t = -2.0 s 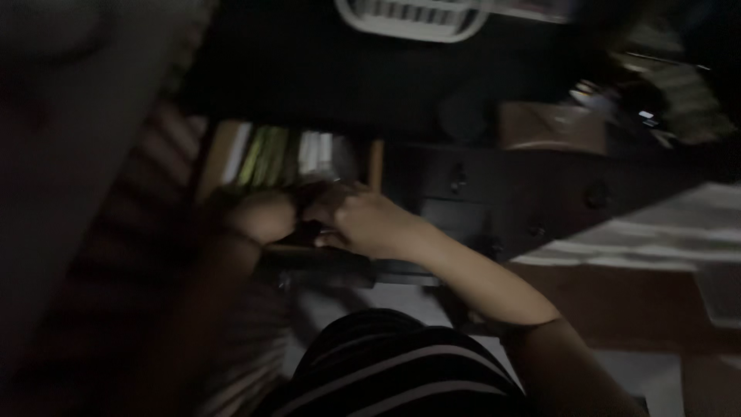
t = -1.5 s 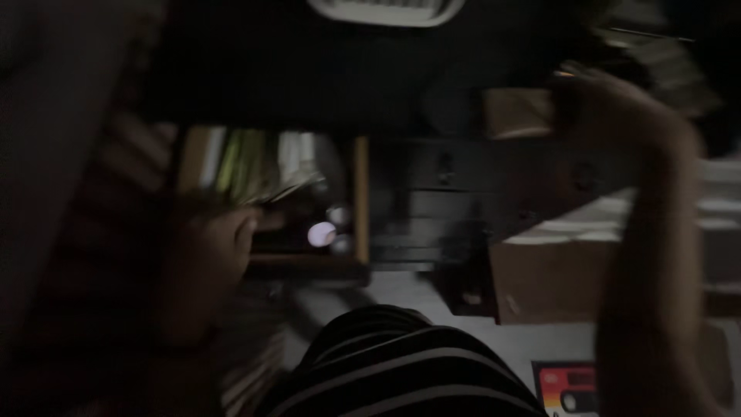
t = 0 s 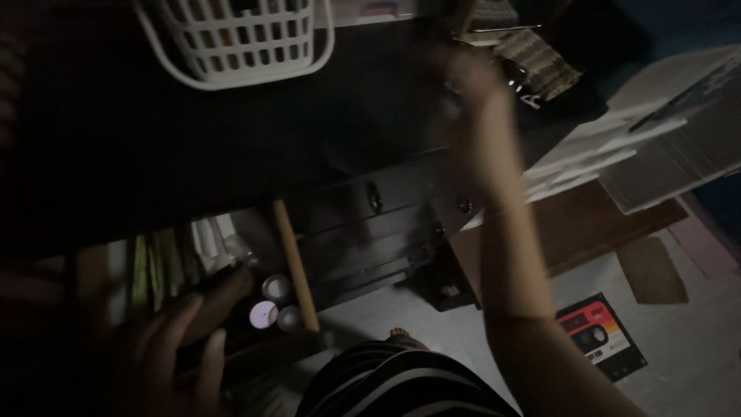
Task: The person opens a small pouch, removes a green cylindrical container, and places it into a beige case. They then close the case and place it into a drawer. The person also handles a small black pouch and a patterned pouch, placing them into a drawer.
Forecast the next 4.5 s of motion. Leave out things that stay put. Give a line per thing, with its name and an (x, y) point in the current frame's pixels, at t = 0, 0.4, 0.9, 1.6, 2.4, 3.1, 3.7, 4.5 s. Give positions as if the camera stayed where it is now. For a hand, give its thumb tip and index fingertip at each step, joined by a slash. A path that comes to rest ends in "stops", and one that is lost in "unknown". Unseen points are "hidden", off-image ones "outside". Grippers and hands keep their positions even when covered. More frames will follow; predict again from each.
black soft pouch: (353, 139) (353, 139) (392, 57) (594, 126) (603, 152) (616, 169) (637, 185) (618, 193)
brown sunglasses: (509, 79) (480, 69) (546, 58) (669, 71) (653, 155) (711, 155) (671, 196) (634, 187)
left hand: (229, 333)/(208, 298) (339, 212)/(319, 168) (363, 92)/(352, 94) (566, 134)/(579, 57) (564, 161)/(574, 154) (573, 170)/(586, 151) (597, 180)/(608, 173) (586, 197)/(593, 188)
right hand: (433, 104)/(411, 81) (474, 96)/(486, 54) (511, 103)/(524, 38) (621, 75)/(587, 57) (609, 199)/(602, 149) (657, 199)/(660, 148) (622, 232)/(609, 183) (603, 202)/(599, 183)

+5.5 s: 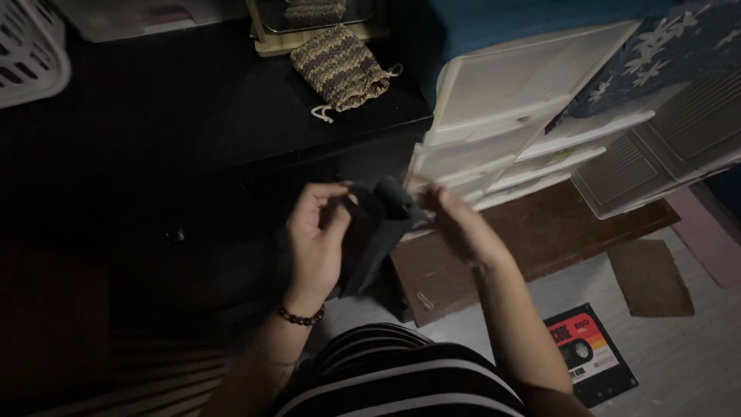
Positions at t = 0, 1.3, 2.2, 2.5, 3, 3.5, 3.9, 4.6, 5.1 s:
black soft pouch: (373, 232) (363, 246) (368, 231) (363, 239) (362, 236) (360, 243) (367, 241) (357, 244) (366, 241)
left hand: (352, 199)/(352, 190) (363, 238)/(344, 225) (358, 244)/(356, 236) (341, 239)/(357, 239) (360, 250)/(354, 234) (359, 249)/(355, 234) (354, 249)/(358, 233) (356, 249)/(348, 241) (352, 248)/(338, 224)
right hand: (438, 188)/(408, 174) (380, 222)/(372, 203) (385, 233)/(385, 224) (384, 252)/(383, 244) (365, 238)/(370, 221) (364, 235)/(360, 223) (372, 231)/(372, 224) (353, 246)/(359, 229) (359, 271)/(364, 198)

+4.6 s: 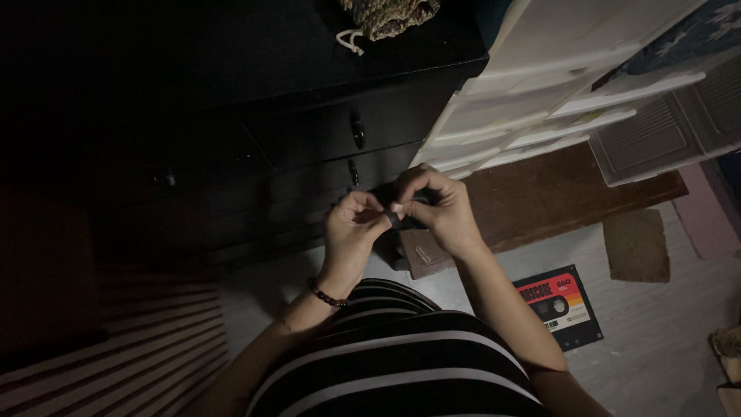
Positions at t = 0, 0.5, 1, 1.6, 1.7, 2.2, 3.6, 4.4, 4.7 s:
black soft pouch: (394, 211) (412, 210) (404, 206) (418, 198) (416, 196) (396, 205) (328, 226) outside outside
left hand: (391, 215)/(383, 206) (393, 214)/(381, 186) (397, 218)/(371, 168) (397, 209)/(371, 158) (399, 209)/(373, 157) (386, 214)/(357, 174) (322, 204)/(329, 177) outside outside
right hand: (391, 212)/(401, 195) (397, 239)/(417, 163) (404, 221)/(416, 210) (403, 219)/(408, 205) (403, 218)/(408, 204) (405, 196)/(405, 199) (367, 193)/(360, 149) (35, 219)/(7, 119) (52, 186)/(28, 143)

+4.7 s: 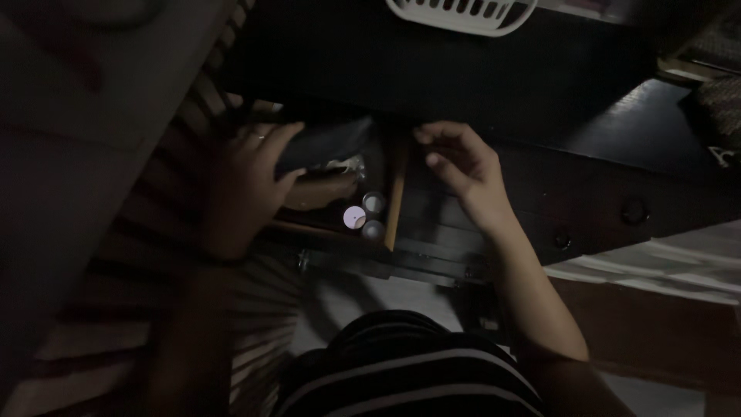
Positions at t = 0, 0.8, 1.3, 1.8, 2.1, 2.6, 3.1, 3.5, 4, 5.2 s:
black soft pouch: (322, 145) (368, 139) (366, 145) (371, 153) (371, 153) hidden hidden hidden hidden hidden
striped knitted drawstring pouch: (720, 114) (720, 114) (720, 114) (720, 108) outside (309, 157) (294, 150) (304, 126) hidden hidden
black wooden drawer: (318, 191) (318, 191) (318, 191) (318, 191) (318, 191) (318, 191) (318, 191) (314, 171) (322, 144) (519, 194)
left hand: (300, 172)/(301, 123) (319, 176)/(310, 140) (330, 263)/(320, 201) (317, 279)/(322, 230) (327, 283)/(331, 224) (330, 283)/(310, 227) (325, 275)/(287, 232) (329, 228)/(302, 189) (343, 184)/(299, 127) (514, 254)/(523, 225)
right hand: (429, 158)/(427, 124) (378, 175)/(363, 153) (364, 189)/(347, 159) (690, 145)/(732, 128) (737, 140)/outside (348, 189)/(329, 172) (322, 197)/(320, 157) (334, 170)/(324, 143) (403, 192)/(391, 168) (609, 296)/(612, 268)

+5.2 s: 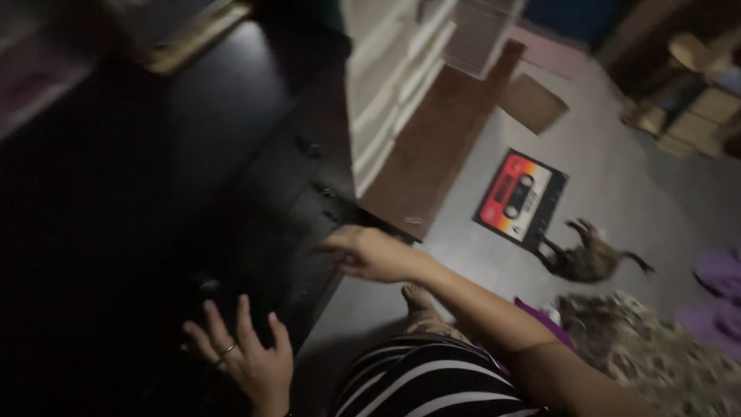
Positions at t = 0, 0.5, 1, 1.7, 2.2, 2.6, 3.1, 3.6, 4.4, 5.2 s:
striped knitted drawstring pouch: hidden hidden hidden outside outside outside (271, 279) (528, 117) (571, 43) outside
black wooden drawer: (208, 287) (104, 382) outside outside outside outside hidden hidden hidden hidden
left hand: (272, 315)/(244, 298) (262, 272)/(251, 262) outside outside outside outside (78, 413)/outside (399, 168)/(392, 156) (340, 49)/(349, 51) outside
right hand: (338, 272)/(318, 252) (413, 204)/(403, 194) (292, 272)/(278, 265) outside outside outside (309, 256)/(298, 237) (550, 105)/(529, 104) (546, 17)/(528, 27) outside

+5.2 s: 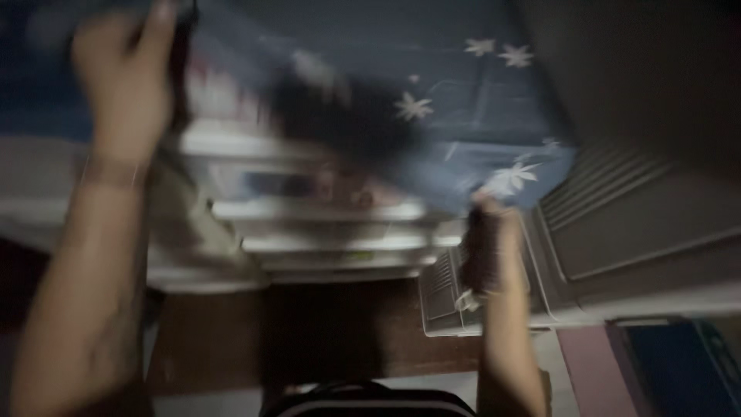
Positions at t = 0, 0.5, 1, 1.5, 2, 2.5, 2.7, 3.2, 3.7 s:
striped knitted drawstring pouch: (482, 249) (554, 188) (510, 316) (517, 293) (500, 95) (549, 197) (494, 240) (469, 249) (453, 252)
blue and pink leaf-print cloth: (394, 98) (434, 100) (457, 134) (477, 147) (433, 63) (449, 78) (468, 94) stops
translucent white plastic drawer: (313, 185) (313, 185) (368, 197) (395, 230) (403, 218) (403, 218) (403, 218) (388, 211) (376, 214)
small lilac case: hidden hidden hidden hidden (384, 176) (387, 163) (385, 157) (380, 162) (379, 156)
left hand: (148, 48)/(136, 81) (321, 181)/(324, 185) (335, 170)/(340, 163) (377, 240)/(387, 240) (372, 191)/(381, 176) (376, 163)/(394, 133) (369, 169)/(390, 137) (357, 174)/(378, 147) (349, 165)/(372, 149)
right hand: (507, 200)/(479, 198) (585, 117)/(569, 147) (463, 242)/(453, 235) (471, 232)/(473, 211) (475, 53)/(486, 29) (499, 125)/(504, 104) (444, 188)/(452, 148) (431, 199)/(457, 195) (418, 194)/(439, 185)

